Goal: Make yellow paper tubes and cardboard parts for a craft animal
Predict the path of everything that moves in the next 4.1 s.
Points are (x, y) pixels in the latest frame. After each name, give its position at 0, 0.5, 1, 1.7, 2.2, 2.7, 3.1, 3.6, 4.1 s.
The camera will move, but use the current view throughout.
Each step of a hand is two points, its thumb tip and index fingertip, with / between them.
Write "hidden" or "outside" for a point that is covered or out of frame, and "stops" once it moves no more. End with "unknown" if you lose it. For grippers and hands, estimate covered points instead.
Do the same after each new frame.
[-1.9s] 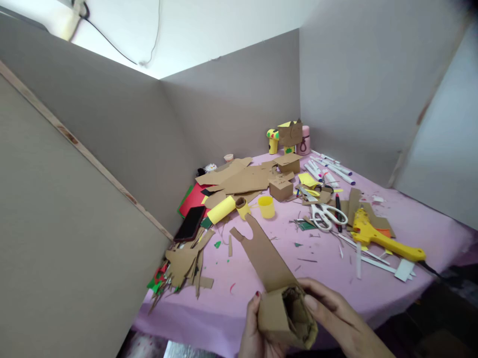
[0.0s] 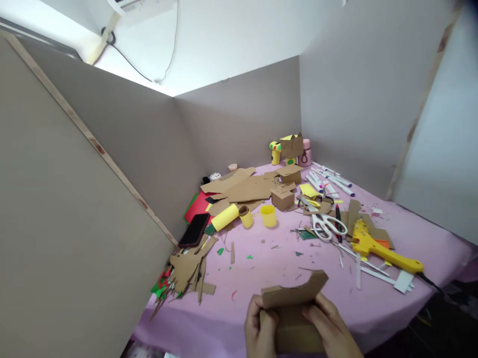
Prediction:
notched creased cardboard strip: (293, 312) (285, 313) (288, 295) (273, 268) (279, 276) (282, 281) (283, 293) (250, 269) (255, 289)
left hand: (275, 307)/(273, 311) (268, 306)/(270, 298) (265, 292)/(267, 288) (263, 281)/(263, 277) (257, 286)/(252, 292) (268, 323)/(263, 322) (261, 321)/(266, 329) (233, 260)/(237, 255) (225, 276)/(227, 277)
right hand: (302, 303)/(288, 289) (290, 315)/(288, 287) (291, 293)/(287, 278) (289, 258)/(282, 252) (291, 267)/(288, 254) (289, 269)/(292, 263) (281, 285)/(279, 277) (293, 260)/(291, 254) (281, 271)/(274, 272)

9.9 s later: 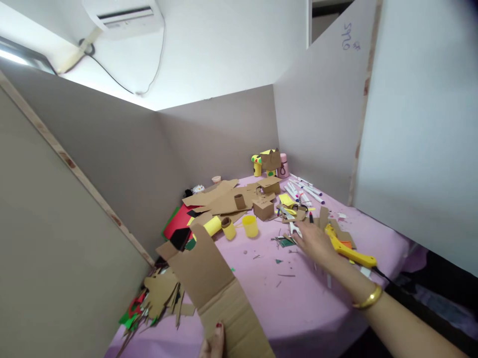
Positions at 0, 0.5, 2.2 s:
notched creased cardboard strip: (239, 296) (208, 299) (218, 306)
white-handled scissors: (294, 228) (295, 231) (293, 322)
right hand: (288, 236)/(288, 230) (291, 227)/(291, 226) (290, 355)/(286, 330)

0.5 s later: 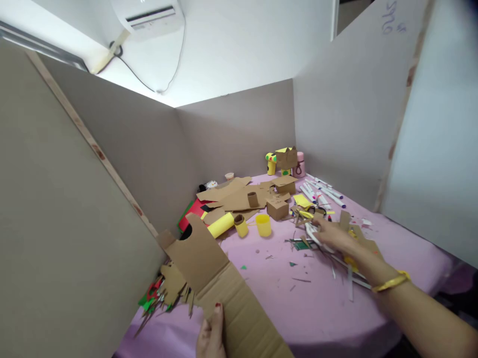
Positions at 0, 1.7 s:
notched creased cardboard strip: (220, 290) (231, 299)
white-handled scissors: (311, 232) (310, 327)
right hand: (308, 228)/(308, 226) outside/(300, 333)

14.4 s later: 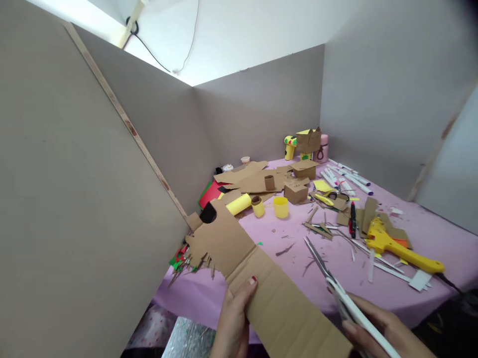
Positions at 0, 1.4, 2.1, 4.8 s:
notched creased cardboard strip: (258, 283) (252, 274) (247, 275) (313, 317)
white-handled scissors: hidden (322, 266) (320, 261) (329, 257)
left hand: (253, 277)/(250, 263) (248, 272)/(248, 258) (241, 266)/(234, 255) unknown

